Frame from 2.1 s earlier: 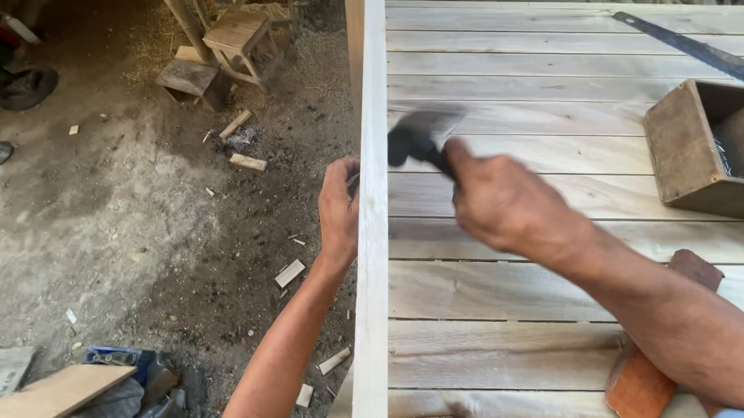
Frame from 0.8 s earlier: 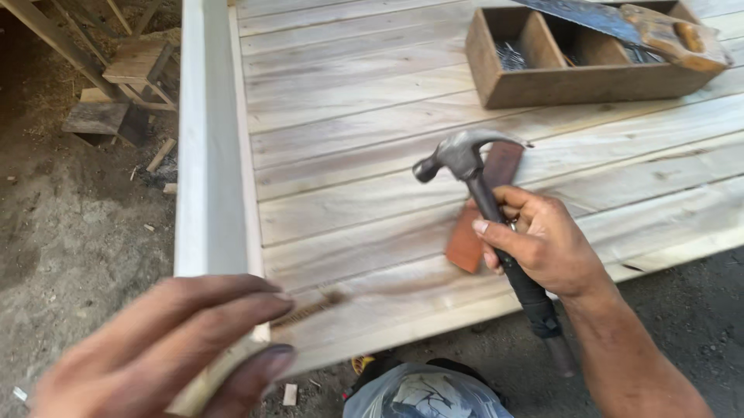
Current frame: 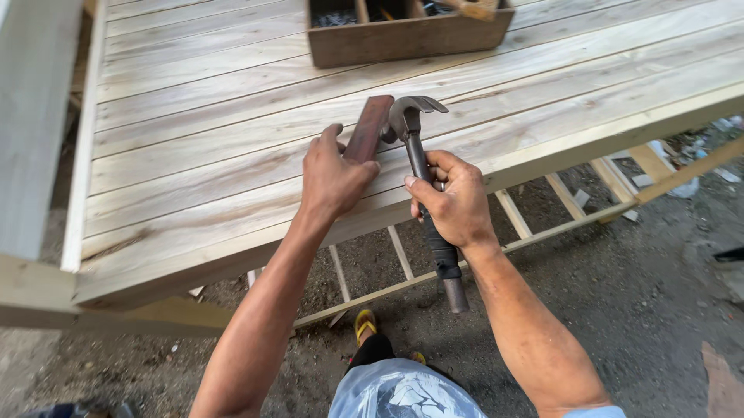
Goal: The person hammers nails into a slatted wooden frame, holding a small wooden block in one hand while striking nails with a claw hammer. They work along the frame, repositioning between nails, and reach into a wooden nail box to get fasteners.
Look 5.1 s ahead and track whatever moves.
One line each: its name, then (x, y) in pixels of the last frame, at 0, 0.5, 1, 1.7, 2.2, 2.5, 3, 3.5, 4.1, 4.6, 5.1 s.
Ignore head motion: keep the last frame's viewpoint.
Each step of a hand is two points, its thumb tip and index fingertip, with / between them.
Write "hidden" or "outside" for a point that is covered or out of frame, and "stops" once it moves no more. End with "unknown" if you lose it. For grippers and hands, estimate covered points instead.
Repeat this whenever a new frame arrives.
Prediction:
black claw hammer: (425, 186) (486, 151) (419, 161) (311, 89) (325, 101) (319, 87) (333, 131) (345, 109) (286, 38) (305, 80) (314, 150)
reddish-brown wooden block: (363, 142) (417, 127) (361, 142) (221, 179) (225, 175) (235, 176) (227, 177) (230, 180) (243, 167) (247, 173) (247, 182)
left hand: (373, 165)/(332, 124) (426, 170)/(381, 110) (400, 147)/(344, 120) (258, 182)/(185, 159) (264, 183)/(193, 154) (269, 187)/(201, 156) (268, 188)/(192, 158) (269, 189)/(196, 159) (278, 194)/(214, 140) (276, 192)/(218, 146) (277, 179)/(237, 154)
right hand: (410, 180)/(409, 168) (466, 151)/(474, 125) (407, 160)/(392, 148) (280, 77)/(302, 91) (301, 91)/(325, 112) (288, 69)/(306, 101) (303, 119)/(333, 140) (325, 120)/(349, 132) (269, 41)/(292, 51) (286, 82)/(311, 94) (300, 166)/(324, 161)

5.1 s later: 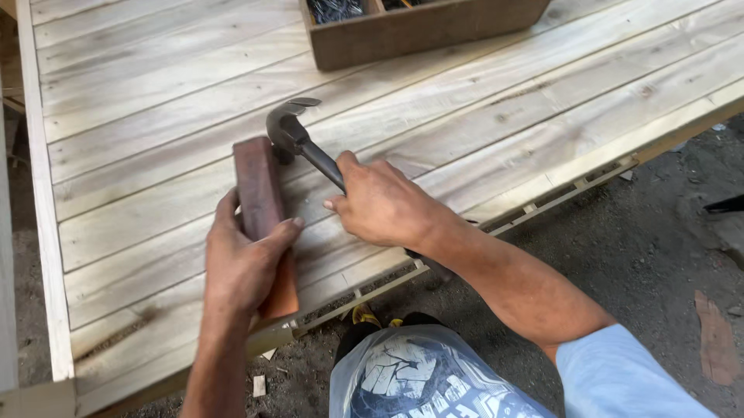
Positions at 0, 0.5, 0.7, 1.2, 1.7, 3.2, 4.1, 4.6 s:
black claw hammer: (341, 178) (431, 192) (429, 191) (470, 216) (273, 285) outside outside outside
reddish-brown wooden block: (266, 226) (358, 204) (359, 208) (401, 218) (103, 346) outside outside outside
left hand: (303, 221)/(245, 188) (394, 211)/(333, 159) (391, 224)/(331, 168) (441, 241)/(372, 174) (171, 392)/(50, 285) outside outside outside
right hand: (328, 201)/(351, 187) (418, 208)/(438, 195) (412, 212)/(440, 197) (447, 233)/(471, 225) (272, 326)/(270, 299) outside outside outside

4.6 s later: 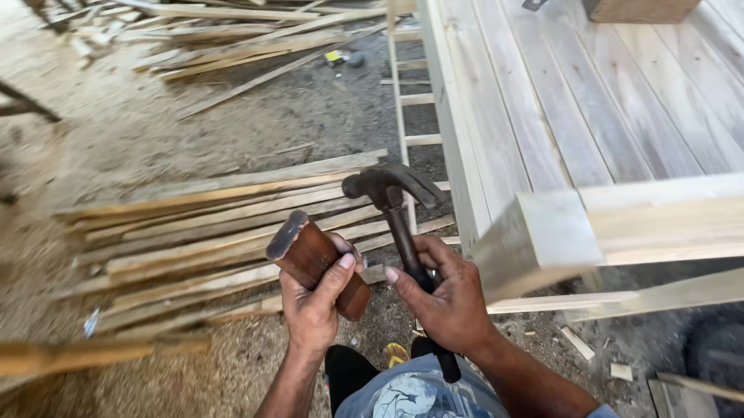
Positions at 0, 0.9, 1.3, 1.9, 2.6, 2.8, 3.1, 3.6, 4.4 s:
black claw hammer: (410, 255) (462, 134) (510, 144) (493, 127) (558, 89) (532, 129) (558, 109) (604, 108) (623, 104)
reddish-brown wooden block: (319, 266) (445, 56) (478, 54) (472, 63) stops
left hand: (349, 259)/(343, 245) (454, 60)/(463, 58) (476, 82)/(503, 55) (461, 103)/(502, 70) (466, 110)/(503, 91) stops
right hand: (390, 272)/(397, 252) (454, 123)/(469, 133) (498, 130)/(507, 150) (487, 118)/(483, 140) (541, 74)/(526, 113) (539, 113)/(520, 143) (553, 94)/(541, 125) (598, 95)/(569, 130) (626, 92)/(591, 131)

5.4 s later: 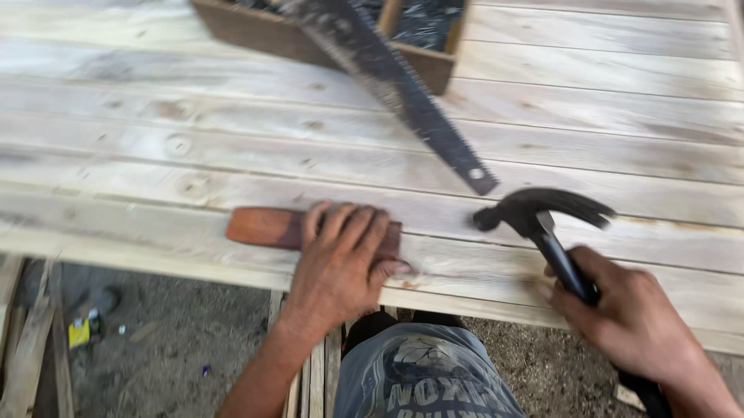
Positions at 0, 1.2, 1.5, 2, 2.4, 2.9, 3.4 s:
black claw hammer: (566, 273) (392, 283) (396, 309) (381, 243) (380, 242) (383, 188) (401, 159)
reddish-brown wooden block: (314, 232) (163, 212) (170, 215) stops
left hand: (403, 264)/(381, 215) (263, 232)/(232, 187) (265, 238)/(238, 190) (265, 244)/(240, 195) stops
right hand: (538, 289)/(555, 285) (375, 298)/(383, 274) (374, 312)/(388, 291) (371, 251)/(393, 256) (368, 253)/(387, 234) (364, 199)/(387, 195) (379, 170)/(404, 171)

